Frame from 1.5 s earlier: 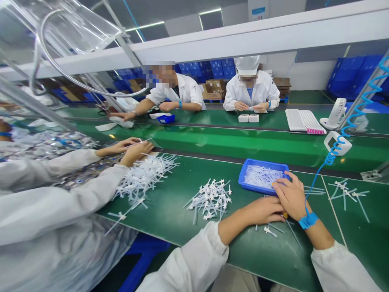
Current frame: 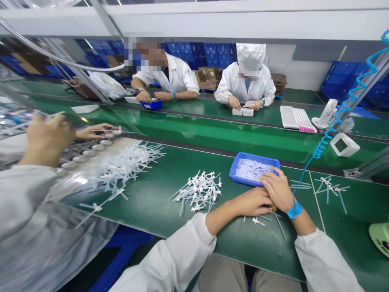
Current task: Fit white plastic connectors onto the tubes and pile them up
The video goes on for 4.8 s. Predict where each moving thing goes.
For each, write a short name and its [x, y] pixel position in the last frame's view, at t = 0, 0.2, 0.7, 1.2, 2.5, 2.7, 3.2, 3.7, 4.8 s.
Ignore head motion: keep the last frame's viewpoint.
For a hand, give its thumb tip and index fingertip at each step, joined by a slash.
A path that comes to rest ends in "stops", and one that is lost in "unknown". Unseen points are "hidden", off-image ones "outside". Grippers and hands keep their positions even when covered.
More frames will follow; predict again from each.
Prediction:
clear tube with white connector: [278, 221] [278, 220] [278, 217] [279, 217] [279, 218] [279, 218] [279, 218] [279, 218] [285, 205]
left hand: [273, 214]/[275, 212] [273, 212]/[274, 212] [274, 211]/[274, 204] [275, 211]/[273, 202] [274, 207]/[272, 201] [275, 208]/[272, 201] [274, 208]/[273, 200] [274, 208]/[273, 199] [276, 203]/[275, 202]
right hand: [265, 180]/[260, 181] [272, 176]/[266, 176] [283, 196]/[282, 186] [277, 203]/[277, 204] [276, 204]/[275, 200] [276, 205]/[274, 204] [276, 205]/[274, 203] [275, 204]/[273, 206] [285, 191]/[283, 190]

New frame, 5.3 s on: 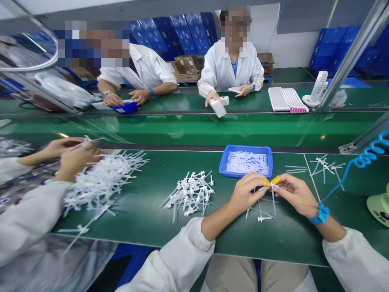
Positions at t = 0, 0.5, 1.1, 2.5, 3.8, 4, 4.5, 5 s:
clear tube with white connector: [274, 197] [273, 194] [272, 189] hidden hidden hidden hidden hidden
white connector with two clear tubes: hidden hidden hidden [263, 202] [268, 191] [269, 193] [269, 193] [276, 197]
clear tube with white connector: [263, 218] [263, 218] [263, 218] [263, 218] [263, 218] [262, 215] [252, 215] [252, 215]
left hand: [269, 187]/[269, 187] [271, 188]/[270, 188] [268, 186]/[269, 185] [255, 189]/[265, 189] [264, 193]/[269, 189] [265, 193]/[268, 192] [266, 192]/[271, 189] [272, 197]/[273, 196]

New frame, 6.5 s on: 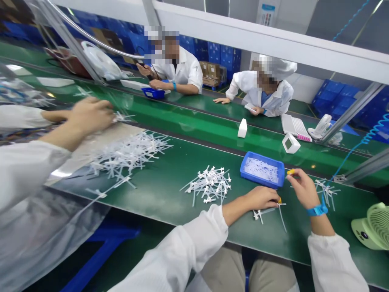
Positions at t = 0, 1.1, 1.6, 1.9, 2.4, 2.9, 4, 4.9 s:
left hand: [278, 207]/[278, 205] [279, 204]/[278, 205] [279, 205]/[277, 207] [279, 205]/[277, 206] [278, 204]/[276, 205] [279, 206]/[277, 205] [278, 206]/[278, 204] [289, 205]/[285, 204]
right hand: [286, 176]/[286, 175] [283, 205]/[283, 206] [282, 205]/[283, 205] [282, 205]/[283, 206] [281, 205]/[282, 207] [281, 205]/[280, 205] [287, 206]/[284, 204] [296, 208]/[291, 204]

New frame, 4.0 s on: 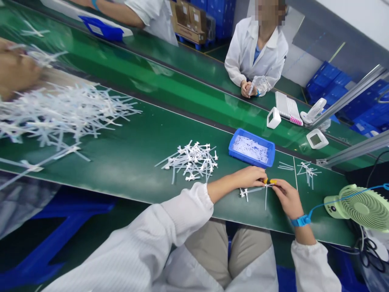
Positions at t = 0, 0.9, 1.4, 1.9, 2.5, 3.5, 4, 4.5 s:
white connector with two clear tubes: [266, 188] [274, 188] [275, 187] [273, 189] [301, 190] hidden hidden hidden
clear tube with white connector: [246, 194] [246, 194] [246, 194] [246, 194] [246, 194] [257, 189] [272, 194] [286, 191]
clear tube with white connector: [242, 193] [242, 193] [242, 193] [242, 193] [242, 193] [242, 193] [271, 202] [267, 198]
left hand: [265, 186]/[264, 185] [276, 186]/[272, 185] [279, 186]/[273, 187] [278, 190]/[270, 190] [271, 174]/[271, 171] [267, 165]/[266, 172] [273, 191]/[269, 185] [271, 190]/[268, 188]
right hand: [273, 187]/[270, 184] [282, 189]/[278, 185] [279, 190]/[277, 186] [275, 190]/[271, 189] [304, 192]/[301, 184] [260, 190]/[258, 192] [271, 191]/[265, 193] [288, 197]/[286, 197]

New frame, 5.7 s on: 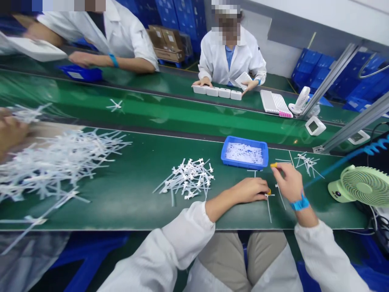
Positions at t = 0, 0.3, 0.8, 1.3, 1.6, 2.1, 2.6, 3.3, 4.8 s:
left hand: [268, 200]/[268, 197] [269, 203]/[269, 199] [268, 202]/[268, 199] [268, 202]/[267, 199] [268, 201]/[267, 199] [271, 203]/[272, 196] [275, 188]/[273, 186] [275, 191]/[272, 189] [276, 191]/[272, 189]
right hand: [276, 172]/[275, 173] [256, 158]/[251, 152] [256, 157]/[252, 157] [259, 151]/[257, 145] [277, 165]/[277, 161] [286, 178]/[287, 178] [280, 185]/[280, 184] [280, 186]/[280, 185] [278, 187]/[278, 180]

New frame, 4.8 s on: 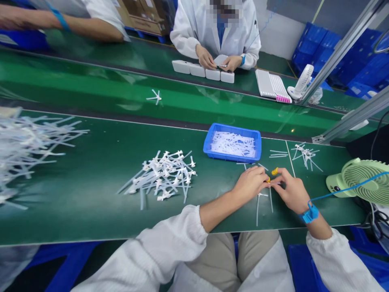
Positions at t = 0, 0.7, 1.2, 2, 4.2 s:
left hand: [270, 186]/[265, 184] [267, 184]/[265, 185] [268, 184]/[267, 184] [268, 185]/[266, 184] [271, 204]/[274, 203]
right hand: [272, 183]/[273, 174] [272, 185]/[270, 178] [271, 183]/[272, 187] [273, 184]/[272, 186] [261, 162]/[259, 160]

